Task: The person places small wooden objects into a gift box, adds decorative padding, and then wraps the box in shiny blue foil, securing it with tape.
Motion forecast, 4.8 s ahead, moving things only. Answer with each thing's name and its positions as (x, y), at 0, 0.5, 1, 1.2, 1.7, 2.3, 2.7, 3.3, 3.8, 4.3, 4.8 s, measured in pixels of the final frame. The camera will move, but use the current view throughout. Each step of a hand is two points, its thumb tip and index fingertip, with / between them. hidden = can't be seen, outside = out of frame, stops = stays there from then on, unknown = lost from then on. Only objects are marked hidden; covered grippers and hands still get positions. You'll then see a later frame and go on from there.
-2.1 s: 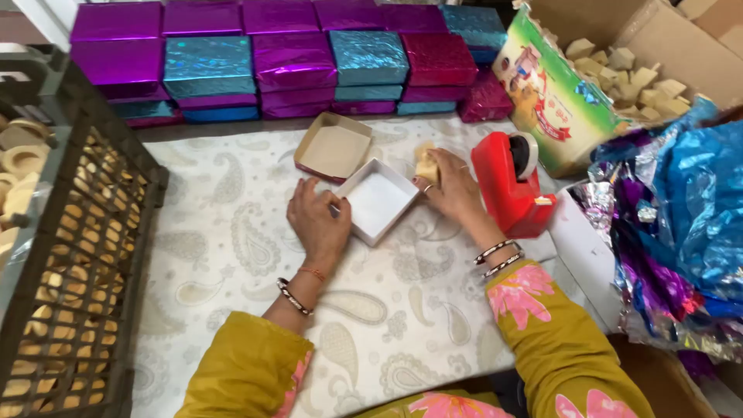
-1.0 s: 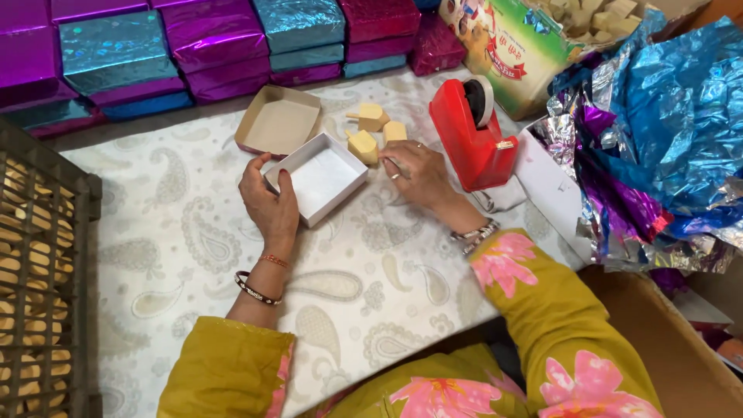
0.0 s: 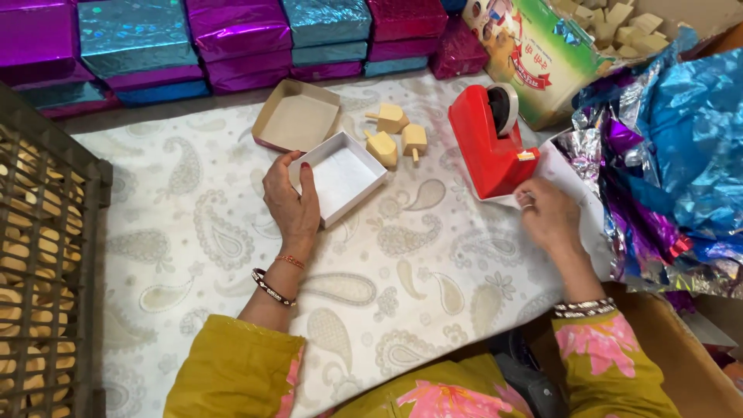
small white open box: (338, 176) (339, 176) (340, 177) (338, 178) (339, 166) (292, 166) (298, 171) stops
wooden spinning top: (382, 147) (382, 147) (382, 147) (382, 147) (382, 147) (382, 147) (381, 148) (377, 182) (378, 188) hidden hidden
white cloth: (506, 200) (516, 224) (491, 228) (491, 228) (484, 188) (414, 152) (394, 162) (400, 186) (402, 187) (376, 185) (375, 192)
left hand: (306, 167)/(297, 155) (308, 167)/(297, 155) (310, 168)/(299, 155) (310, 170)/(299, 156) (362, 186)/(347, 164) (331, 189)/(334, 164) (355, 194)/(361, 167) (357, 195)/(354, 163) (371, 204)/(357, 192) (378, 209)/(372, 192) (386, 214)/(383, 197)
right hand: (525, 197)/(522, 195) (531, 191)/(530, 182) (493, 197)/(540, 166) (492, 197)/(546, 154) (502, 151)/(523, 137) (404, 154)/(412, 131) (384, 159)/(396, 130) (393, 192)/(381, 167) (395, 191)/(383, 176) (370, 185)/(365, 172) (367, 189)/(368, 160)

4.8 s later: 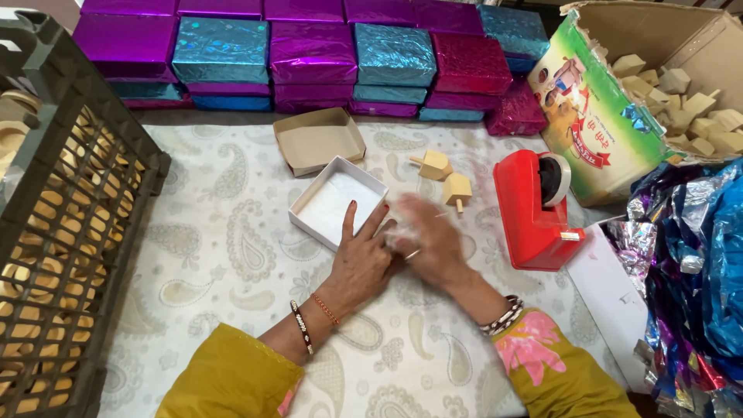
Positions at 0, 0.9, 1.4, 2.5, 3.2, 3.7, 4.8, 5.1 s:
wooden spinning top: hidden (405, 236) hidden (415, 227) (362, 204) stops
wooden spinning top: (457, 188) (457, 188) (457, 188) (457, 188) (467, 184) (417, 213) (410, 246) (403, 252)
white cloth: (401, 238) (418, 217) (399, 238) (433, 227) (442, 222) (426, 235) (424, 227) (417, 229)
left hand: (406, 262)/(407, 245) (394, 249)/(384, 241) (387, 243)/(387, 238) (396, 235)/(390, 230) (379, 222)/(364, 202) (374, 232)/(379, 212) (410, 274)/(417, 263) (380, 249)/(392, 218)
right hand: (392, 235)/(400, 206) (426, 204)/(425, 201) (400, 229)/(396, 215) (428, 225)/(429, 205) (437, 203)/(442, 191) (412, 227)/(424, 202) (419, 224)/(417, 215) (414, 221)/(409, 216)

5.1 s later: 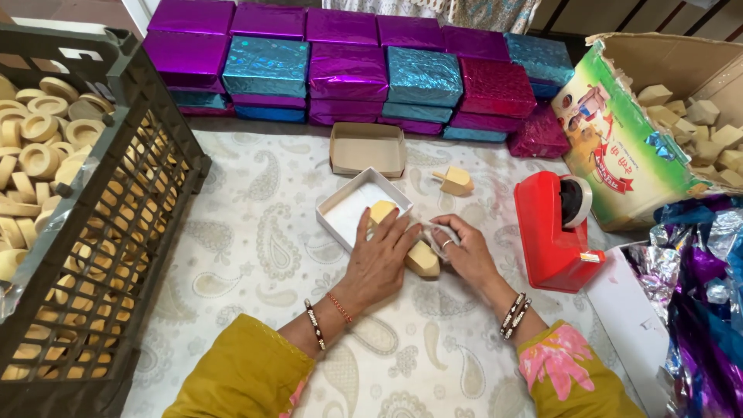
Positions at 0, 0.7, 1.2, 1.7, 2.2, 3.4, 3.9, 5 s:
wooden spinning top: (423, 259) (431, 256) hidden hidden hidden hidden (425, 248) (379, 195)
white cloth: (437, 240) (432, 230) (419, 238) (410, 244) (410, 248) (410, 252) (445, 229) (439, 227)
left hand: (400, 257)/(413, 227) (417, 266)/(405, 258) (417, 265)/(409, 256) (414, 265)/(411, 244) (423, 276)/(410, 244) (404, 268)/(405, 246) (415, 257)/(405, 248) (371, 211)/(364, 211)
right hand: (434, 232)/(429, 227) (440, 229)/(438, 221) (428, 236)/(425, 229) (418, 241)/(413, 232) (422, 246)/(430, 223) (425, 251)/(418, 225) (460, 218)/(458, 209) (451, 223)/(452, 219)

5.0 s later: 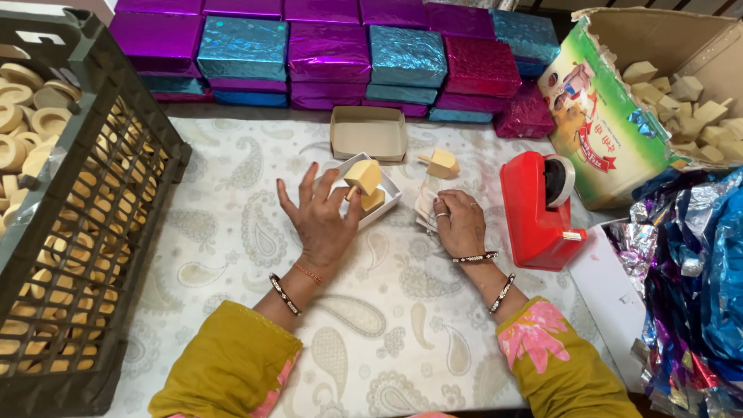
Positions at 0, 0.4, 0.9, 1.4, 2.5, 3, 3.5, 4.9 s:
wooden spinning top: (363, 176) (340, 183) stops
wooden spinning top: (442, 164) (442, 164) (440, 158) (433, 225) (413, 236) (417, 235) hidden (407, 238)
white cloth: (426, 207) (431, 207) (427, 178) (428, 244) hidden (454, 229) (414, 242) (417, 233)
left hand: (356, 193)/(349, 193) (374, 204)/(361, 180) (399, 242)/(394, 237) (404, 241)/(394, 231) (402, 245)/(396, 238) stops
right hand: (438, 202)/(438, 199) (448, 196)/(449, 194) (426, 171)/(451, 135) (426, 245)/(430, 211) (419, 232)/(409, 214) (449, 223)/(453, 213) (414, 232)/(407, 214) (411, 237)/(402, 217)

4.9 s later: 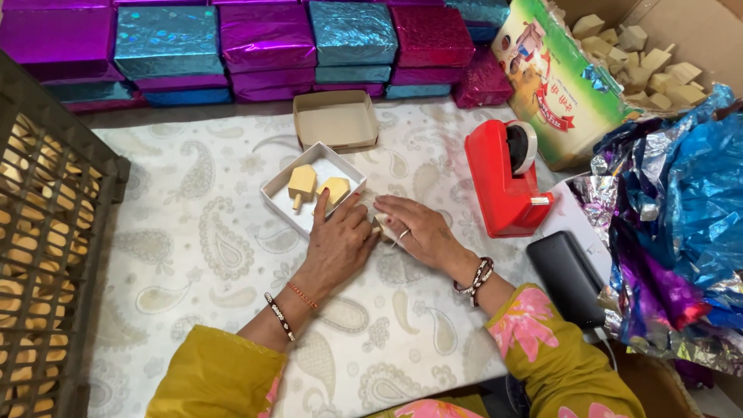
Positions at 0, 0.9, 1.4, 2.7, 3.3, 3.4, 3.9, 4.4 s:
small white open box: (312, 188) (312, 188) (312, 188) (378, 206) (376, 210) stops
wooden spinning top: (334, 190) (334, 190) (334, 190) (389, 213) (385, 219) (385, 220) hidden hidden
wooden spinning top: (302, 182) (302, 182) (302, 182) (371, 192) (370, 198) (370, 198) (358, 195) (356, 196)
wooden spinning top: (382, 228) (390, 220) (388, 227) (431, 186) stops
white cloth: (388, 226) (425, 215) (448, 193) stops
left hand: (376, 236)/(370, 228) (378, 231)/(370, 223) (373, 233)/(364, 216) (356, 211)/(348, 201) (347, 204)/(334, 182) (340, 199)/(333, 180) stops
right hand: (386, 226)/(374, 207) (421, 203)/(416, 189) (384, 236)/(379, 209) (393, 226)/(395, 215) (394, 225)/(393, 216) (395, 222)/(394, 210) (372, 221)/(361, 203) (358, 223)/(352, 198)

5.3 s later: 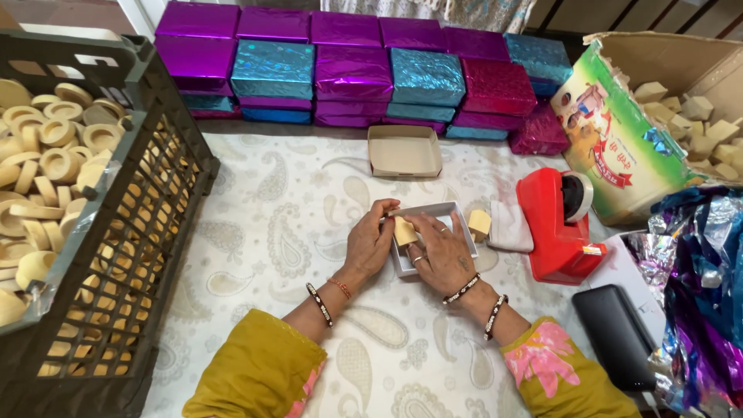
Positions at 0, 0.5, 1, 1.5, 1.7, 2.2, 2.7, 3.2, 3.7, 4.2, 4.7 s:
wooden spinning top: hidden (440, 249) (443, 246) (423, 230) stops
wooden spinning top: (478, 223) (478, 223) (478, 223) (478, 223) (478, 223) (477, 225) (476, 223) (481, 213) (452, 220) (444, 228) (442, 227)
left hand: (391, 217)/(394, 203) (403, 233)/(397, 205) (403, 234)/(396, 207) (403, 234)/(396, 207) (404, 234)/(398, 207) (401, 231)/(394, 206) (402, 231)/(395, 207) (406, 234)/(397, 206) (405, 237)/(397, 207) (408, 241)/(400, 206) (410, 246)/(403, 206)
right hand: (414, 248)/(406, 218) (445, 233)/(446, 220) (436, 253)/(440, 229) (439, 246)/(417, 226) (445, 237)/(430, 219) (483, 206)/(478, 194) (473, 236)/(468, 208) (472, 225)/(475, 201) (449, 239)/(451, 202) (441, 247)/(438, 222) (453, 222)/(453, 207)

